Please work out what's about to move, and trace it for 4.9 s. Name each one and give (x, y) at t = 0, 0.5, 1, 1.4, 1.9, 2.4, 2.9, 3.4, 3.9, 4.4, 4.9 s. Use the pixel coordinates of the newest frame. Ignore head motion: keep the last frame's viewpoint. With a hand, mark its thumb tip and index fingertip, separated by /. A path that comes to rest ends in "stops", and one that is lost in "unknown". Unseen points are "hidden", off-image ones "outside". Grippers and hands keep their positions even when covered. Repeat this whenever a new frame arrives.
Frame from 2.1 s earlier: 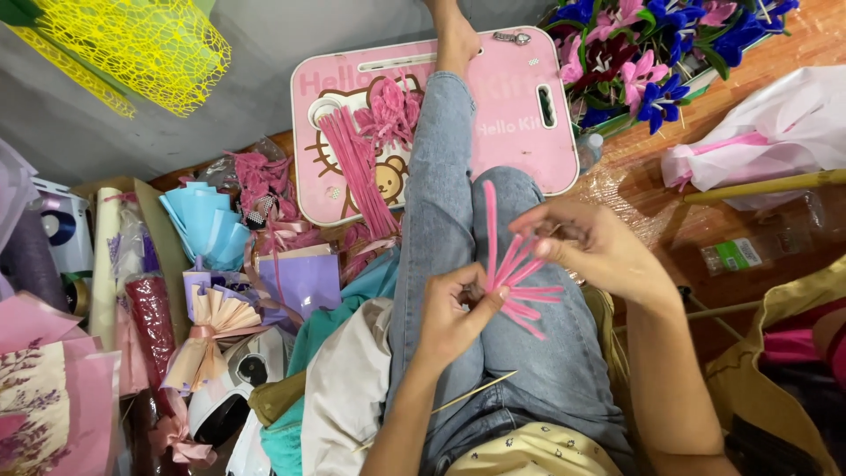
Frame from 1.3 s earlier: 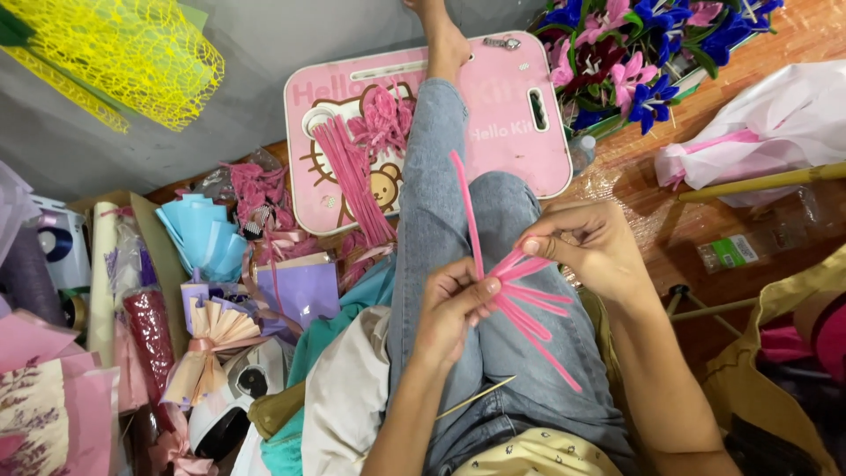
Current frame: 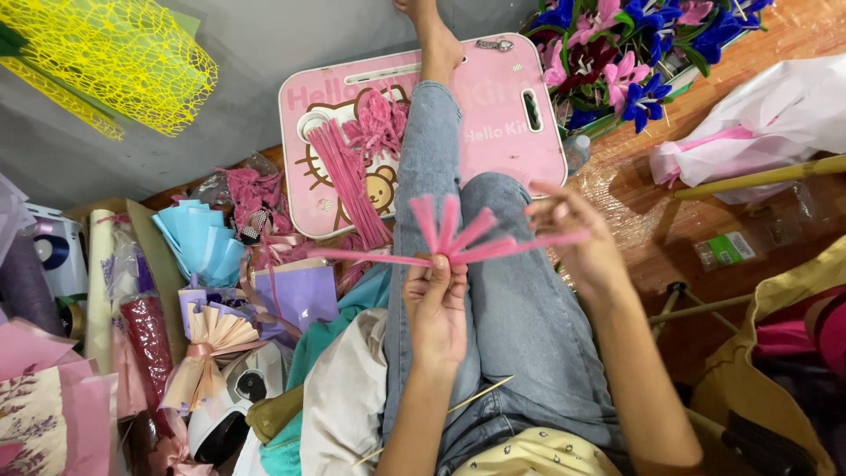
pink pipe-cleaner petal bunch: (451, 246) (483, 248) (492, 255) (491, 247) (490, 245) (491, 240) (501, 234) (496, 242) (496, 249) stops
left hand: (441, 257)/(445, 264) (492, 262)/(480, 273) (495, 280)/(484, 282) (497, 262)/(487, 260) (496, 257)/(486, 251) (496, 256)/(489, 253) (500, 254)/(492, 251) (504, 261)/(490, 253) (506, 268)/(496, 265) (506, 263)/(495, 263) (495, 258)/(479, 261)
right hand: (558, 210)/(538, 184) (492, 244)/(490, 250) (487, 268)/(485, 266) (486, 259)/(492, 230) (491, 249)/(491, 235) (488, 246)/(490, 231) (500, 242)/(504, 230) (495, 253)/(498, 248) (497, 260)/(502, 249) (489, 259)/(493, 253) (484, 262)/(489, 251)

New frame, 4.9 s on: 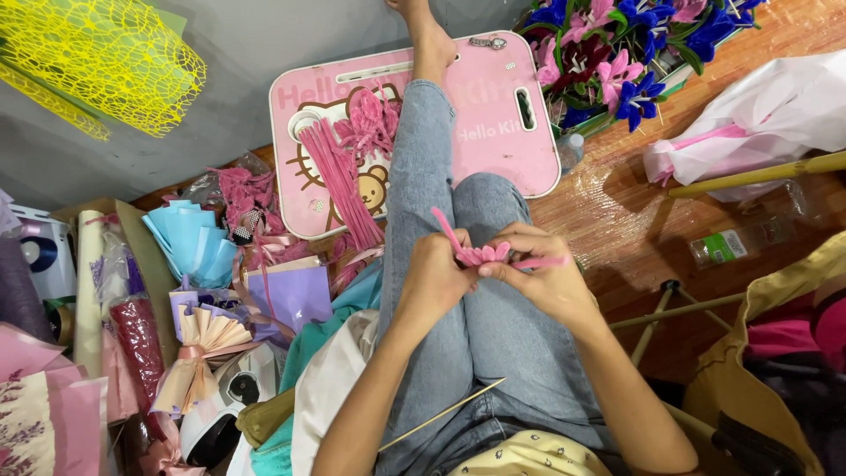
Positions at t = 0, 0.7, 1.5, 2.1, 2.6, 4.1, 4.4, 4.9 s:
pink pipe-cleaner petal bunch: (482, 255) (490, 249) (507, 228) (487, 243) (482, 242) (494, 247) (493, 249) (502, 248)
left hand: (487, 264)/(471, 267) (490, 264)/(476, 227) (475, 235)/(490, 259) (453, 244)/(474, 269) (460, 247)/(468, 275) (487, 250)/(481, 282) stops
right hand: (475, 269)/(480, 258) (472, 264)/(478, 252) (488, 227)/(492, 230) (493, 254)/(484, 224) (497, 243)/(492, 232) (488, 244)/(485, 245) (486, 247)/(488, 247) (496, 244)/(494, 247)

